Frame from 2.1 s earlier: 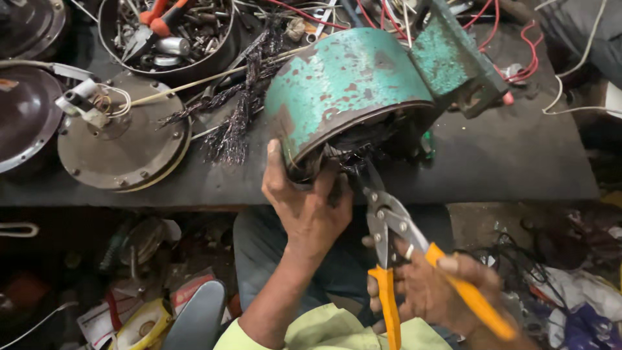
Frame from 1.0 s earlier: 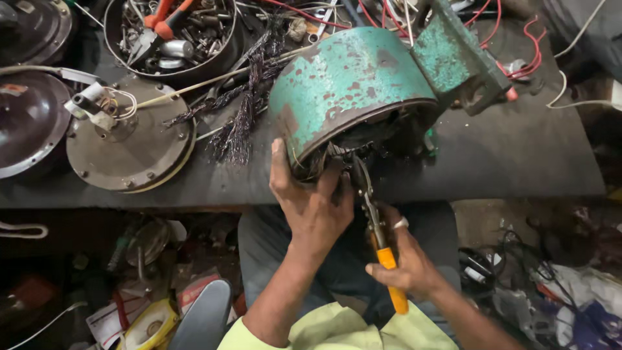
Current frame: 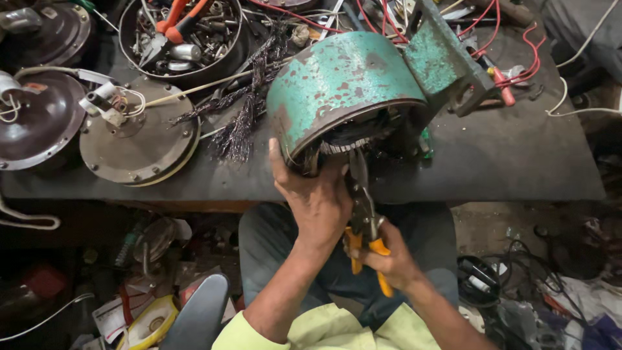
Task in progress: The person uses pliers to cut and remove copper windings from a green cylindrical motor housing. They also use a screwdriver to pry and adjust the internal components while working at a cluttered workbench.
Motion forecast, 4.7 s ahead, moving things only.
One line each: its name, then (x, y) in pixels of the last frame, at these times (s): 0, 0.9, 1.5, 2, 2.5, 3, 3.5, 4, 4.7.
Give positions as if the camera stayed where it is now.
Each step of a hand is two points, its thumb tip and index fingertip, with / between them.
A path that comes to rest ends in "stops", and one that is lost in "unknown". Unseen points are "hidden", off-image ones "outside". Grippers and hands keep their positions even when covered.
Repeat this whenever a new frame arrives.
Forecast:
green cylindrical motor housing: (352, 98) (350, 100) (359, 97) (364, 101) (369, 98) (365, 79) (362, 79) (363, 90) (363, 93)
yellow-handled cutting pliers: (365, 219) (527, 159) (541, 155) stops
long green-handled screwdriver: (425, 139) (425, 139) (425, 139) (425, 139) (440, 113) (476, 231) (457, 241) (448, 250) (458, 255)
left hand: (336, 170)/(342, 151) (350, 180)/(340, 159) (348, 179)/(342, 162) (359, 185)/(342, 160) (424, 99)/(393, 38) (399, 10)/outside (404, 29)/(379, 3) (432, 103)/(405, 48) (433, 101)/(406, 48)
right hand: (356, 254)/(357, 227) (500, 193)/(553, 131) (353, 170)/(357, 151) (429, 154)/(448, 140) (439, 148)/(452, 116) (483, 277)/(493, 252) (494, 296)/(493, 271) (498, 313)/(492, 288) (514, 323)/(503, 296)

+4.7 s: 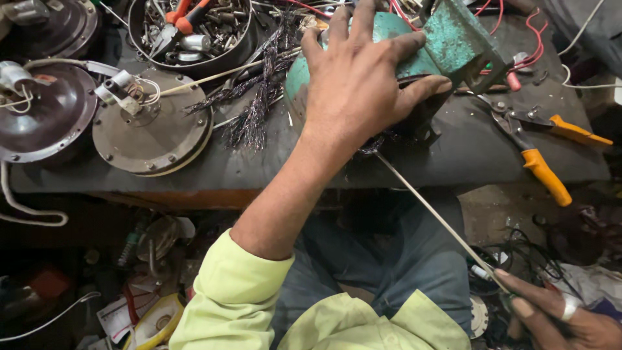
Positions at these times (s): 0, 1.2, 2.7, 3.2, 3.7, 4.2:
long green-handled screwdriver: (462, 241) (510, 191) (397, 209) (436, 237) (434, 247) (453, 241)
right hand: (519, 302)/(507, 278) (528, 225)/(504, 200) (405, 242)/(385, 212) (465, 285)/(450, 261) (474, 307)/(460, 279) (494, 311)/(484, 272)

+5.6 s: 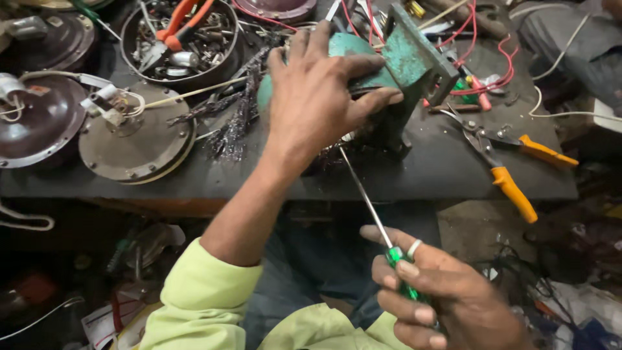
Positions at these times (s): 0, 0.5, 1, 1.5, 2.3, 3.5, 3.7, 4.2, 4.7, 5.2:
green cylindrical motor housing: (342, 95) (335, 110) (337, 106) (336, 107) (345, 106) (331, 93) (335, 91) (336, 92) (345, 105) (342, 110)
yellow-handled cutting pliers: (507, 157) (507, 157) (507, 157) (505, 176) (382, 236) (363, 215) (361, 214) (380, 223) (496, 162) (495, 157)
long green-handled screwdriver: (379, 226) (488, 213) (418, 97) hidden hidden hidden hidden hidden hidden hidden
left hand: (397, 100)/(377, 56) (348, 171)/(350, 143) (343, 154)/(349, 147) (342, 159)/(344, 157) (329, 118)/(315, 106) (381, 79)/(356, 43) (376, 69)/(351, 38) (366, 63)/(348, 36) (370, 123)/(349, 84) (339, 175)/(335, 157)
right hand: (410, 274)/(371, 244) (487, 282)/(495, 254) (463, 183)/(502, 119) (485, 218)/(524, 150) (407, 284)/(373, 237) (362, 251)/(349, 227) (357, 250)/(345, 224) (382, 262)/(378, 236) (457, 189)/(503, 136) (341, 171)/(348, 152)

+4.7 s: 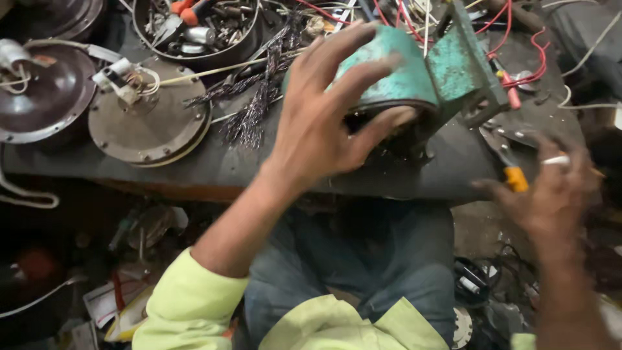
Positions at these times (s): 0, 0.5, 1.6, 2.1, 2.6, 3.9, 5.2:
green cylindrical motor housing: (367, 92) (360, 98) (357, 100) (353, 97) (359, 93) (357, 83) (362, 94)
long green-handled screwdriver: hidden hidden hidden hidden (461, 247) (377, 213) (358, 196)
left hand: (394, 115)/(375, 68) (352, 169)/(349, 149) (354, 171)/(343, 150) (354, 167)/(332, 146) (416, 107)/(399, 42) (398, 32)/(382, 2) (415, 114)/(403, 56)
right hand: (476, 190)/(534, 137) (354, 164)/(364, 144) (484, 91)/(487, 85) (417, 96)/(419, 91) (456, 291)/(456, 264) (384, 246)/(387, 221) (353, 216)/(344, 222)

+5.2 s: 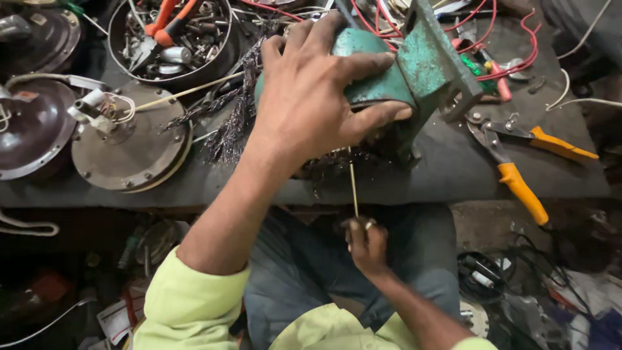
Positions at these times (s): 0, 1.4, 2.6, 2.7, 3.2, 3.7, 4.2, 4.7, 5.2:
yellow-handled cutting pliers: (517, 151) (520, 155) (376, 239) (372, 238) (355, 230) (357, 223) (353, 220) (353, 217) (358, 224)
long green-handled screwdriver: (355, 199) hidden (466, 84) stops
left hand: (400, 116)/(382, 55) (345, 183)/(344, 174) (346, 189)/(337, 173) (343, 191)/(336, 174) (367, 264)/(350, 219) (372, 258)/(339, 212) (369, 256)/(340, 212) (364, 247)/(337, 213) (403, 107)/(377, 43)
right hand: (353, 220)/(344, 226) (500, 205)/(541, 124) (403, 290)/(365, 244) (388, 289)/(368, 233) (361, 283)/(365, 228) (352, 268)/(353, 234) (356, 269)/(350, 240) (353, 255)/(349, 231) (354, 273)/(340, 231)

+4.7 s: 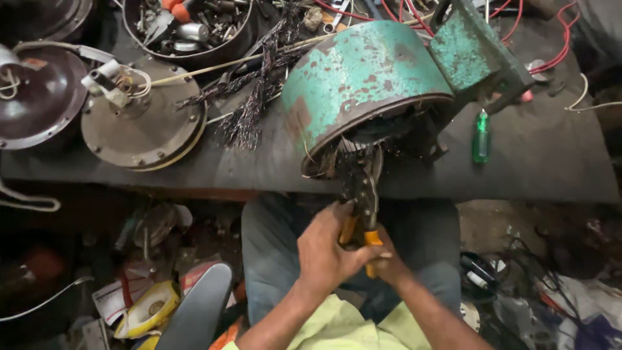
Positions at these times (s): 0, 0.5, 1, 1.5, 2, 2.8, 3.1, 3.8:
green cylindrical motor housing: (371, 94) (370, 89) (376, 71) (377, 71) (369, 69) (370, 72) (368, 72) (365, 67)
yellow-handled cutting pliers: (363, 212) (368, 219) (372, 199) (366, 194) (368, 193) (364, 194) (362, 192) (363, 188)
left hand: (379, 244)/(353, 207) (441, 103)/(421, 31) (423, 42)/outside (423, 30)/outside (415, 13)/outside (412, 15)/outside (413, 16)/outside (406, 10)/outside
right hand: (359, 250)/(356, 226) (362, 268)/(349, 225) (358, 238)/(354, 219) (347, 229)/(346, 215) (368, 228)/(347, 206) (350, 226)/(344, 212) (344, 225)/(343, 217) (346, 222)/(351, 219)

